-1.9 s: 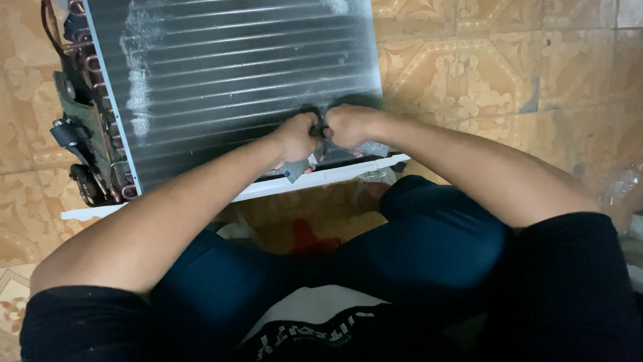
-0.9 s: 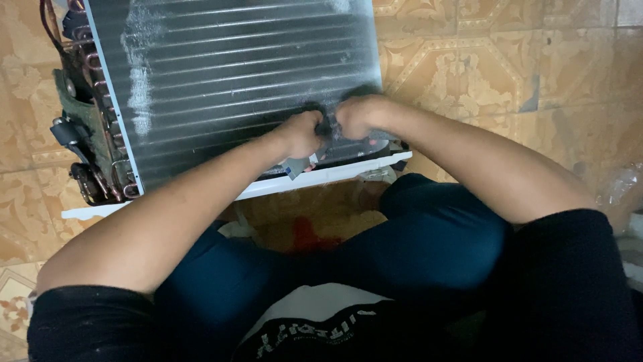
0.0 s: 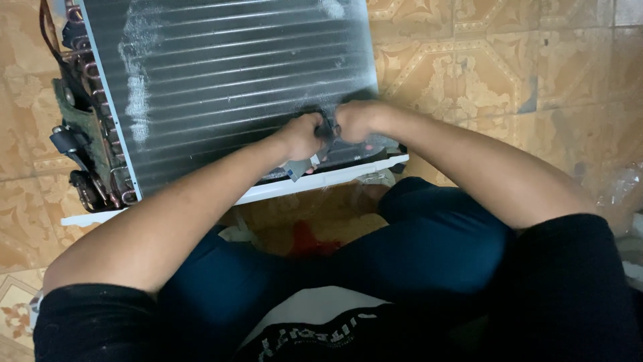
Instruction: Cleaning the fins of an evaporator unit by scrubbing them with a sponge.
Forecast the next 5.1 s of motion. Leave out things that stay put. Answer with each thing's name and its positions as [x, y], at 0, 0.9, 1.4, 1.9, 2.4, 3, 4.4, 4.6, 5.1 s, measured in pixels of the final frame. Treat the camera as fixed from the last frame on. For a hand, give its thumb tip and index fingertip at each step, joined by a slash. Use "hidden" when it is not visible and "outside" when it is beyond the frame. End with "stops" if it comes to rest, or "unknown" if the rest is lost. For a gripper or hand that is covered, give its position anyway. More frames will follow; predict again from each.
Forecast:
gray flat scraper with blue and white label: [309, 156] [308, 154] [307, 150] [306, 147] [309, 148] [311, 148] [308, 139] [307, 140] [299, 131]
gray flat scraper strip: [364, 136] [358, 143] [362, 134] [362, 131] [361, 131] [361, 133] [362, 119] [361, 120] [362, 112]
left hand: [330, 151]/[330, 141] [334, 152]/[332, 143] [331, 143]/[332, 132] [326, 138]/[329, 131] [327, 141]/[331, 132] [326, 140]/[331, 129] [317, 122]/[321, 114] [319, 129]/[327, 118] [313, 123]/[318, 113]
right hand: [350, 127]/[355, 139] [342, 133]/[343, 143] [345, 124]/[349, 135] [349, 124]/[352, 133] [348, 121]/[351, 134] [345, 123]/[349, 135] [341, 110]/[352, 122] [341, 113]/[350, 125] [341, 101]/[353, 117]

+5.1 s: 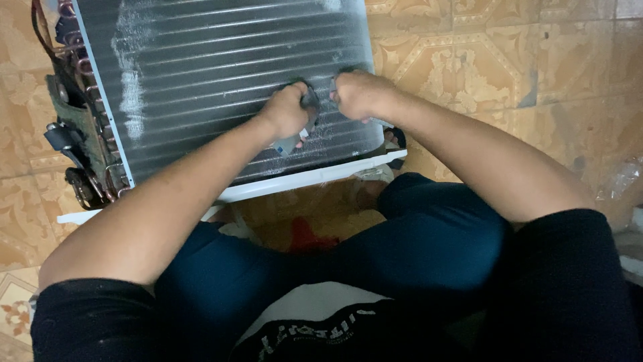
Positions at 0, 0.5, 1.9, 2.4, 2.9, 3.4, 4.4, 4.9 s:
gray flat scraper with blue and white label: [298, 129] [301, 129] [297, 139] [298, 140] [298, 142] [301, 148] [303, 150] [303, 154]
gray flat scraper strip: [362, 110] [356, 105] [349, 115] [349, 118] [350, 121] [351, 126] [353, 135] [354, 139]
left hand: [312, 121]/[317, 110] [314, 112]/[316, 107] [317, 133]/[317, 121] [316, 135]/[316, 123] [314, 134]/[317, 122] [318, 144]/[321, 131] [319, 153]/[323, 139] [321, 159]/[321, 148]
right hand: [341, 98]/[352, 114] [331, 91]/[344, 99] [333, 108]/[347, 117] [335, 115]/[343, 123] [335, 117]/[347, 132] [339, 122]/[346, 137] [341, 132]/[348, 142] [336, 136]/[344, 144]

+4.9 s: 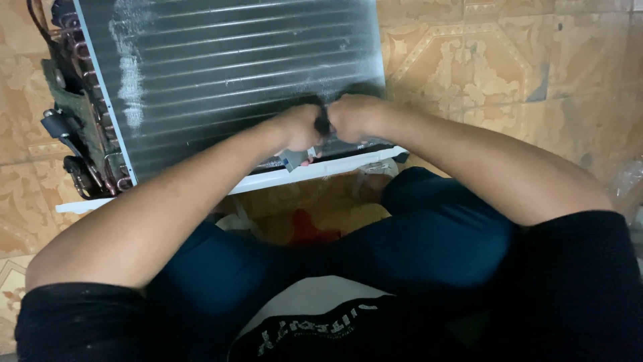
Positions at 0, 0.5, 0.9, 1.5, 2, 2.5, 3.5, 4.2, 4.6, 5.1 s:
gray flat scraper with blue and white label: [306, 148] [304, 146] [305, 147] [307, 148] [307, 150] [299, 136] [302, 144] [302, 145] [305, 147] [301, 137]
gray flat scraper strip: [359, 134] [358, 134] [358, 135] [362, 133] [363, 133] [362, 118] [360, 125] [358, 131] [359, 134] [359, 121]
left hand: [325, 153]/[325, 142] [325, 151]/[326, 137] [324, 152]/[324, 137] [330, 155]/[330, 140] [330, 160]/[332, 139] [321, 141]/[323, 124] [321, 150]/[324, 130] [323, 152]/[323, 129] [328, 153]/[329, 132] [322, 142]/[324, 125]
right hand: [341, 130]/[348, 138] [342, 131]/[347, 137] [343, 130]/[346, 137] [337, 128]/[346, 134] [335, 128]/[344, 136] [345, 114]/[354, 126] [343, 122]/[350, 131] [345, 126]/[349, 133] [339, 124]/[344, 134] [335, 110]/[347, 121]

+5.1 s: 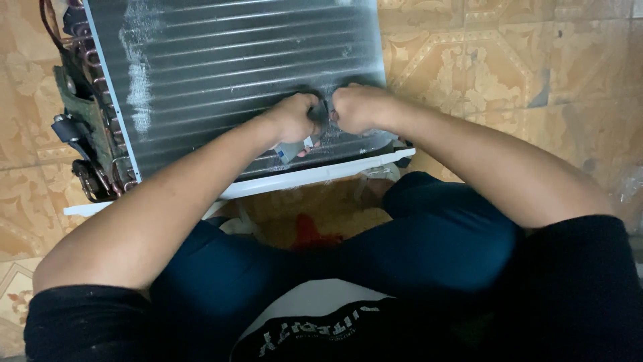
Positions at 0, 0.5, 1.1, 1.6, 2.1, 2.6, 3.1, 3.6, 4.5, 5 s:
gray flat scraper with blue and white label: [303, 140] [304, 144] [305, 146] [307, 141] [301, 134] [302, 138] [302, 140] [304, 141] [305, 140] [291, 126]
gray flat scraper strip: [362, 124] [362, 125] [359, 129] [358, 120] [362, 120] [361, 121] [359, 122] [359, 124] [359, 123] [359, 109]
left hand: [325, 145]/[327, 128] [323, 150]/[326, 133] [321, 144]/[324, 133] [327, 137]/[331, 127] [319, 132]/[323, 122] [323, 136]/[324, 123] [322, 137]/[325, 124] [319, 136]/[326, 128] [321, 127]/[326, 121] [313, 127]/[315, 115]

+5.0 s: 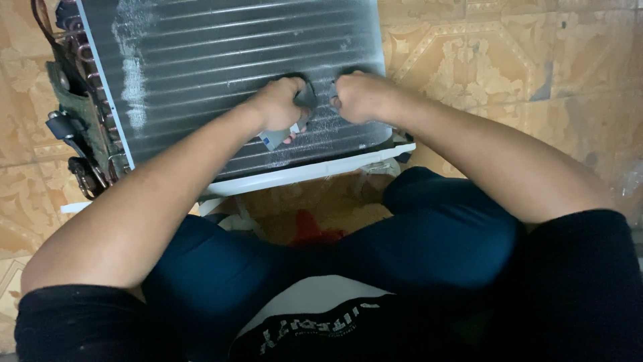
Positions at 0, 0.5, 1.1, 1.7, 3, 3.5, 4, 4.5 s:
gray flat scraper with blue and white label: [289, 124] [300, 136] [301, 137] [302, 136] [298, 138] [299, 141] stops
gray flat scraper strip: [359, 107] [357, 110] [357, 113] [357, 116] [355, 113] [356, 114] [357, 119] [355, 120]
left hand: [312, 125]/[314, 112] [316, 124]/[320, 116] [323, 134]/[323, 122] [320, 132]/[323, 122] [320, 145]/[322, 126] [322, 146]/[323, 130] [320, 145]/[322, 131] [317, 131]/[324, 122]
right hand: [340, 104]/[351, 113] [338, 103]/[350, 114] [336, 110]/[348, 120] [341, 112]/[346, 127] [337, 112]/[353, 121] [338, 109]/[351, 123] [340, 116]/[349, 128] [334, 119]/[344, 125]

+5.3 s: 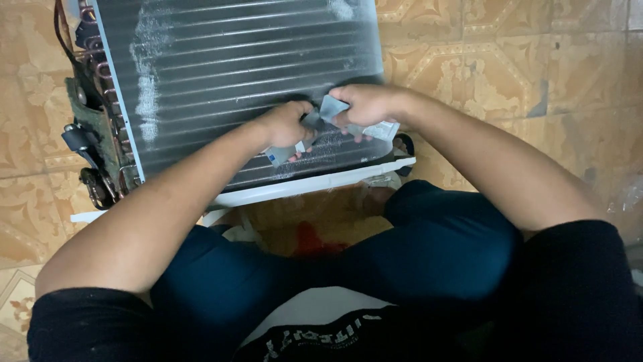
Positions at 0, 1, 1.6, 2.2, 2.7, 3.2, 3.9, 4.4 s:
gray flat scraper with blue and white label: [296, 142] [304, 148] [304, 148] [305, 146] [307, 148] [291, 117] [302, 123] [302, 126]
gray flat scraper strip: [358, 120] [357, 121] [357, 122] [357, 126] [358, 126] [356, 102] stops
left hand: [317, 148]/[319, 132] [323, 139]/[323, 132] [322, 139]/[323, 132] [318, 137]/[323, 127] [327, 142]/[329, 133] [304, 103]/[310, 93] [315, 108]/[322, 103] [319, 110]/[321, 104]
right hand: [339, 121]/[332, 113] [337, 122]/[356, 127] [340, 123]/[356, 130] [338, 123]/[354, 135] [336, 123]/[352, 135] [336, 98]/[350, 105] [337, 93]/[354, 107] [333, 97]/[355, 113]

